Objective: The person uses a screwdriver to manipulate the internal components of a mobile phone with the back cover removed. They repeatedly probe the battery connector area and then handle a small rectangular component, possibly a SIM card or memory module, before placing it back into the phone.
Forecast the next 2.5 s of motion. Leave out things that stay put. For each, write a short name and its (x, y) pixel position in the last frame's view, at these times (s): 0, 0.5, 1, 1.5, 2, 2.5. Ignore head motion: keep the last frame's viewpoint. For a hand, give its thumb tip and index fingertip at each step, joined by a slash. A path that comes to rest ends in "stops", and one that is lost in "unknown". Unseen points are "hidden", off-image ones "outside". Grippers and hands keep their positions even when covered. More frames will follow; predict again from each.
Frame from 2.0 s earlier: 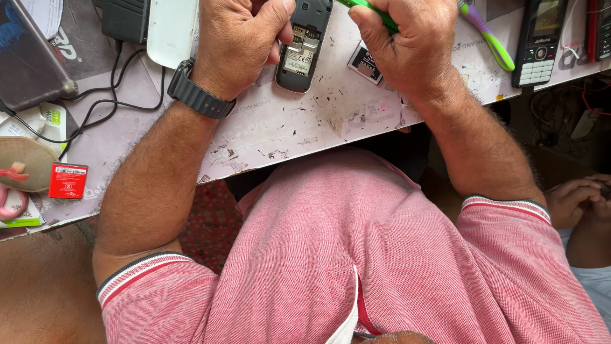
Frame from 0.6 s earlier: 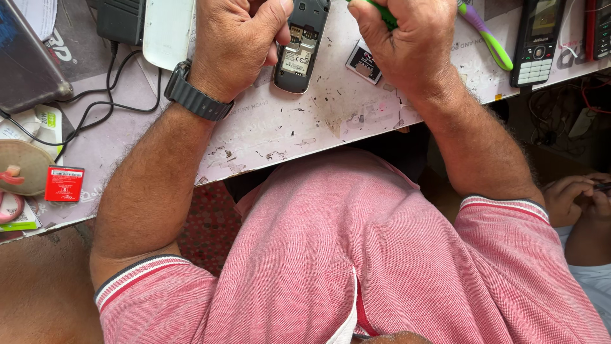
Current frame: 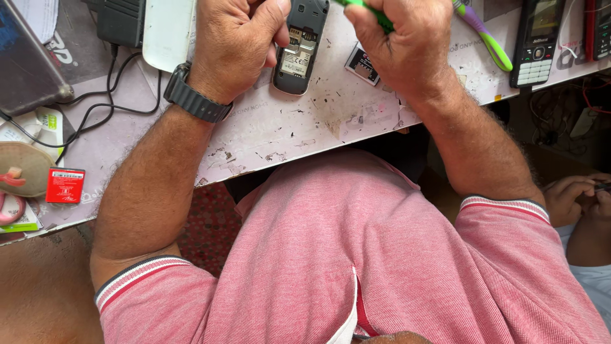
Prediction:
left hand: outside/(287, 26) outside/(289, 28) outside/(288, 25) outside/(295, 15) outside/(293, 14) outside/(289, 26)

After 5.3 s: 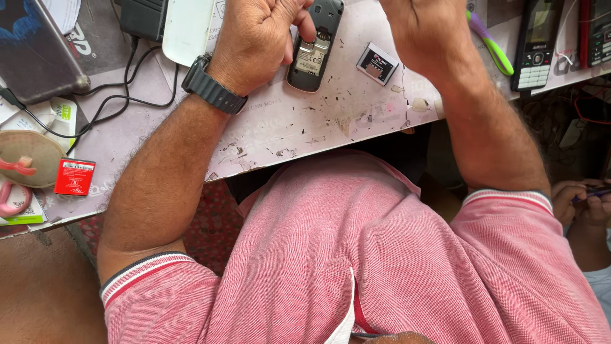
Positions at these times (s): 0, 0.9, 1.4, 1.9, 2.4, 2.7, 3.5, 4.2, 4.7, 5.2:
green-handled screwdriver: hidden (378, 4) (388, 4) (390, 1) (380, 0) (372, 1) (369, 3) (371, 4) stops

